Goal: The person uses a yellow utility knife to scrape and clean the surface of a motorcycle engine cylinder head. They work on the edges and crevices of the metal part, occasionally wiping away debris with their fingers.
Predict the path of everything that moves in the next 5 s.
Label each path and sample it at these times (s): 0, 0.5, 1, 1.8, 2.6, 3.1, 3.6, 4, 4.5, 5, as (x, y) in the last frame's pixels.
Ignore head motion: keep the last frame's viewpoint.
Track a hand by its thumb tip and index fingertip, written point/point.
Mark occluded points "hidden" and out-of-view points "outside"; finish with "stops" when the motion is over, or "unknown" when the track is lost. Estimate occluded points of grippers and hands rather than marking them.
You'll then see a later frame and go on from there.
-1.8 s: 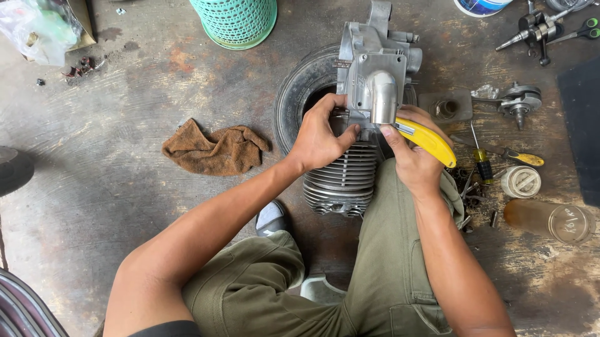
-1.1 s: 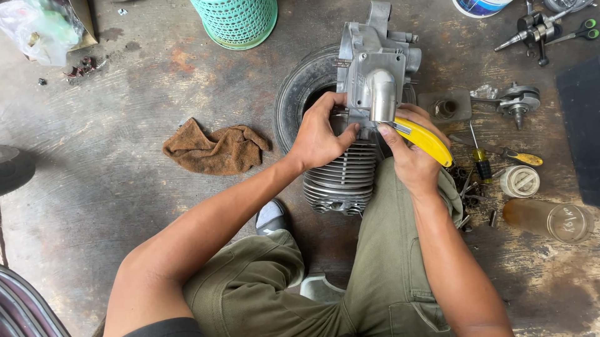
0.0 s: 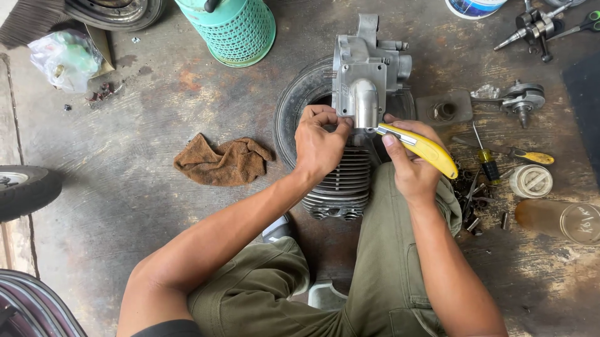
yellow utility knife: (424, 148) (427, 147) (415, 150) (412, 154) (408, 156) (407, 158) (403, 159) stops
left hand: (347, 124)/(346, 129) (324, 123)/(327, 135) (260, 126)/(238, 115) (341, 130)/(339, 117) stops
right hand: (382, 136)/(395, 129) (385, 135)/(397, 127) (378, 133)/(391, 125) (374, 131)/(385, 125) (371, 133)/(383, 126) (370, 133)/(381, 127) (370, 135)/(380, 128) (369, 136)/(379, 130) (371, 135)/(380, 129) (365, 135)/(377, 130)

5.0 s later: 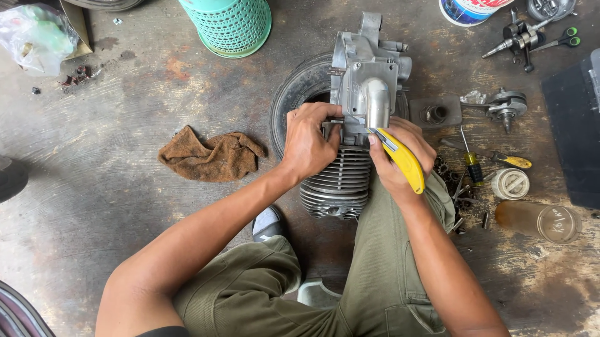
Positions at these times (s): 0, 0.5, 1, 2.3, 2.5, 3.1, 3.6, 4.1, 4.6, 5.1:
yellow utility knife: (402, 158) (408, 157) (409, 156) (409, 152) (405, 152) (427, 151) (427, 153) (422, 164) (433, 160) (432, 157)
left hand: (337, 129)/(343, 115) (336, 129)/(342, 116) (339, 127)/(345, 114) (338, 124)/(343, 112) (336, 122)/(342, 112) (343, 129)/(338, 119) (352, 121)/(349, 124) (363, 147)/(360, 139) (277, 102)/(283, 121) (313, 119)/(347, 122)
right hand: (369, 133)/(381, 128) (375, 133)/(384, 127) (374, 131)/(384, 125) (373, 129)/(382, 124) (369, 128)/(378, 125) (389, 131)/(398, 126) (388, 134)/(399, 129) (378, 154)/(391, 145) (399, 154)/(406, 145) (398, 148)/(408, 141)

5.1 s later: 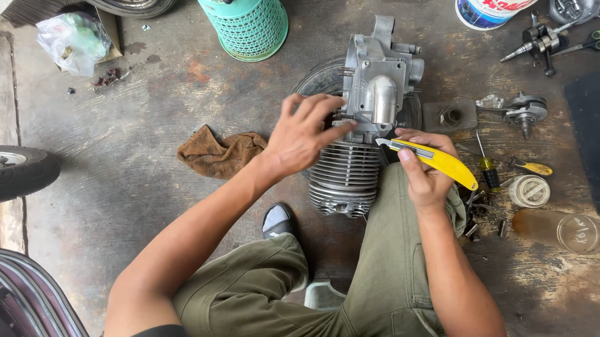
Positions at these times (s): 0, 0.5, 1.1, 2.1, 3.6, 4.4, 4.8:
yellow utility knife: (435, 159) (437, 156) (433, 154) (416, 150) (416, 146) (438, 138) (442, 140)
left hand: (320, 121)/(352, 124) (287, 93)/(291, 84) (316, 107)/(319, 99) (354, 126)/(349, 112) (356, 123)/(350, 112) (358, 126)/(347, 113) (359, 121)/(353, 127)
right hand: (401, 149)/(412, 143) (406, 150)/(418, 139) (398, 141)/(412, 132) (380, 132)/(393, 126) (374, 131)/(388, 125) (396, 131)/(411, 120) (403, 131)/(419, 122)

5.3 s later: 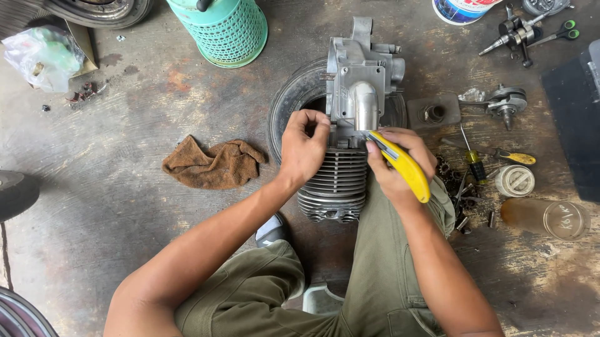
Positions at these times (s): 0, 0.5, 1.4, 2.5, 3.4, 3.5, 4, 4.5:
yellow utility knife: (404, 164) (388, 164) stops
left hand: (325, 125)/(328, 125) (339, 133)/(339, 127) stops
right hand: (368, 140)/(386, 137) (357, 139)/(373, 135) stops

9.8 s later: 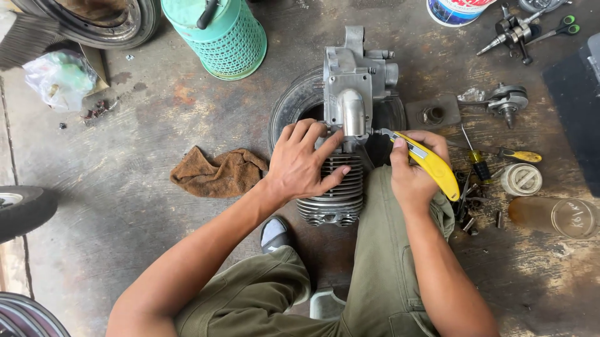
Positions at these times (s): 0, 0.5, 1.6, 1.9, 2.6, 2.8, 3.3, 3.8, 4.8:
yellow utility knife: (430, 163) (435, 161) (442, 156) (444, 157) (443, 157) (444, 157) (422, 165) (378, 170) (380, 169)
left hand: (347, 166)/(341, 134) (352, 167)/(348, 136) (365, 171)/(346, 163) (368, 183)/(358, 165) (369, 183)/(358, 165) (381, 182)/(367, 159) (345, 174)/(340, 156) (341, 176)/(332, 136) (342, 177)/(334, 133)
right hand: (401, 141)/(412, 142) (401, 140)/(415, 141) (415, 134)/(425, 134) (418, 133)/(428, 134) (420, 132)/(428, 129) (420, 132)/(428, 129) (388, 143)/(405, 136) (347, 144)/(361, 141) (350, 140)/(363, 141)

